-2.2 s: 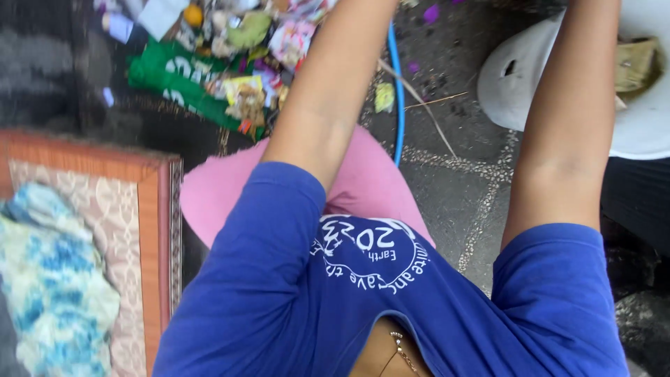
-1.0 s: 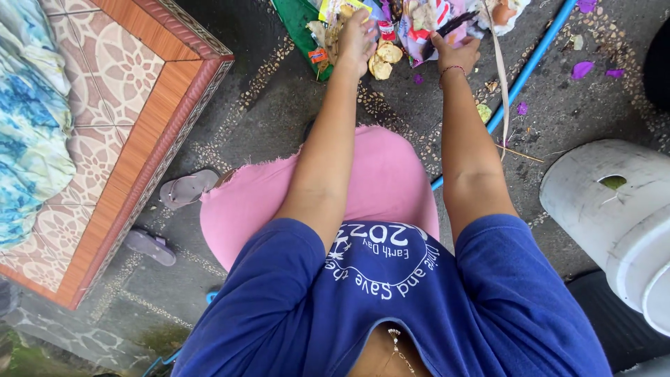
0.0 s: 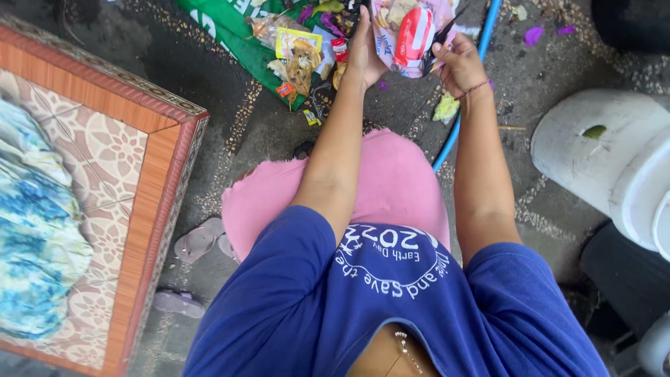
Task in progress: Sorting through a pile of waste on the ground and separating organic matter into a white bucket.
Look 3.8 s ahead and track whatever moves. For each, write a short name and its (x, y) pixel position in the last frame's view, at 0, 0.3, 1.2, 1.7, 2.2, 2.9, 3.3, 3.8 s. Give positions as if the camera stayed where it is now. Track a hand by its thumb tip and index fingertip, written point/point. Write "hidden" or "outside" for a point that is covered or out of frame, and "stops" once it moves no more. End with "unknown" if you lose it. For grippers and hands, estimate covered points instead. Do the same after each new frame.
pink patterned plastic bag: (408, 34) (422, 35) outside outside outside outside outside outside
red and white wrapper: (415, 36) (413, 53) (623, 196) outside outside outside hidden hidden
blackened banana peel: (440, 42) (447, 52) outside hidden hidden hidden hidden hidden
left hand: (361, 12)/(392, 11) (383, 41)/(395, 27) (619, 204)/(634, 167) outside outside outside outside outside
right hand: (432, 45)/(433, 32) (442, 60)/(456, 31) (645, 228)/(643, 234) (615, 259)/(617, 250) outside outside outside outside

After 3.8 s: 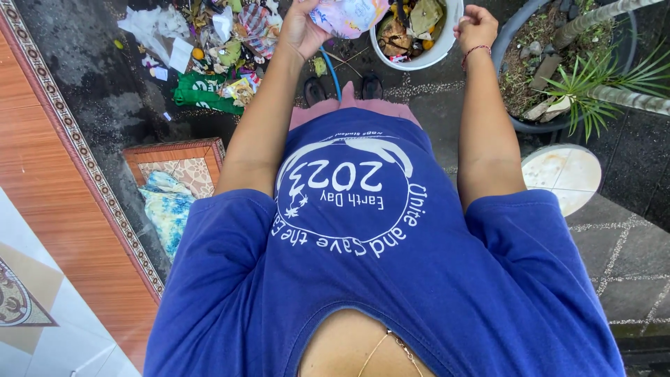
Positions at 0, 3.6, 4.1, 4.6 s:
pink patterned plastic bag: (348, 14) (385, 59) (406, 22) (395, 33)
left hand: outside (349, 39)/(364, 34) (349, 19)/(354, 9) (357, 1)/outside
right hand: (463, 17)/(465, 6) (427, 35)/(423, 47) (417, 30)/(420, 16) (413, 47)/(415, 35)

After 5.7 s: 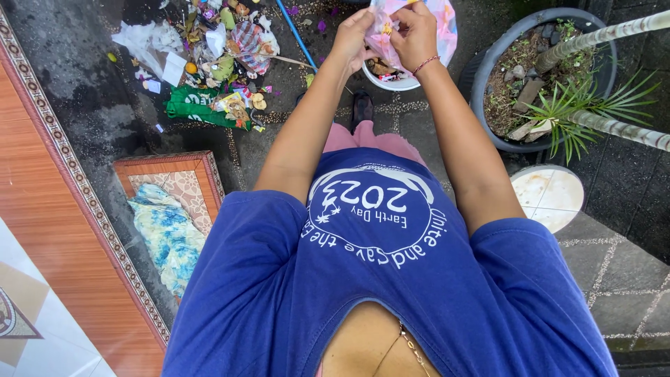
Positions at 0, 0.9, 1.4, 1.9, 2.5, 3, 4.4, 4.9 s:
pink patterned plastic bag: (411, 31) (386, 32) (376, 25) outside outside stops
left hand: (372, 11)/(382, 11) (346, 12)/(355, 10) (326, 26)/(331, 25) (316, 44)/(318, 42) (292, 56)/(295, 53) (307, 48)/(304, 49) (273, 117)/(281, 115) (283, 114)/(289, 105)
right hand: (390, 31)/(391, 18) (419, 43)/(426, 39) (426, 22)/(432, 10) outside outside outside (316, 38)/(313, 29) (338, 70)/(341, 70)

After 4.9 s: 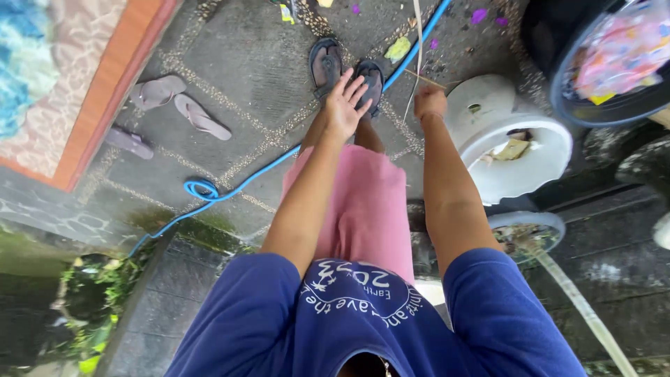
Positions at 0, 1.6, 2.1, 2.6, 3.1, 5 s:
thin wooden skewer: (425, 80) (425, 80) (415, 123) (482, 151) hidden hidden
left hand: (339, 77)/(351, 67) (409, 94)/(415, 91) (373, 104)/(376, 102) (425, 127)/(429, 124) (503, 164)/(508, 158) outside

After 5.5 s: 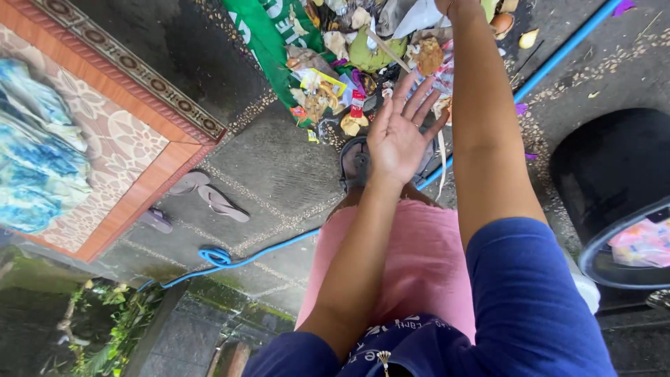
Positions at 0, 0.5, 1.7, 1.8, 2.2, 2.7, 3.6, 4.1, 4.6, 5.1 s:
crumpled white plastic sheet: (419, 16) (419, 16) hidden hidden (512, 98) (623, 205) (592, 257) stops
large green fruit rind: (375, 49) (375, 49) (375, 49) (375, 49) (375, 49) (375, 49) (375, 49) (343, 60) (315, 74) (306, 133)
small green fruit rind: (489, 7) (489, 7) hidden hidden hidden hidden hidden hidden hidden (406, 313)
left hand: (384, 100)/(411, 73) (397, 103)/(422, 87) (362, 115)/(364, 95) (363, 115)/(365, 96) (409, 126)/(416, 107) (442, 158)/(450, 143) (339, 103)/(336, 89) (341, 54)/(339, 54) (321, 65)/(318, 68) (301, 107)/(297, 105)

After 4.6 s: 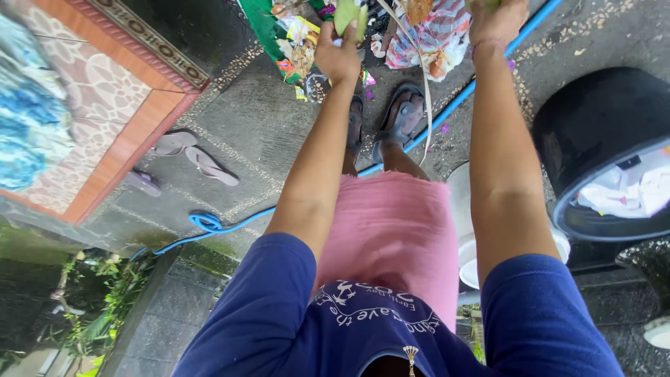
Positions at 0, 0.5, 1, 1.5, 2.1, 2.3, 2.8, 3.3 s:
large green fruit rind: (350, 17) (350, 65) (438, 225) (484, 326) (536, 327) (574, 311) (568, 214) (568, 214)
small green fruit rind: hidden (523, 218) outside outside outside outside outside hidden
left hand: (348, 20)/(344, 25) (336, 51)/(330, 51) (420, 179)/(409, 170) (480, 286)/(471, 276) (512, 282)/(509, 272) (527, 276)/(524, 252) (526, 194)/(515, 167) (438, 139)/(421, 126)

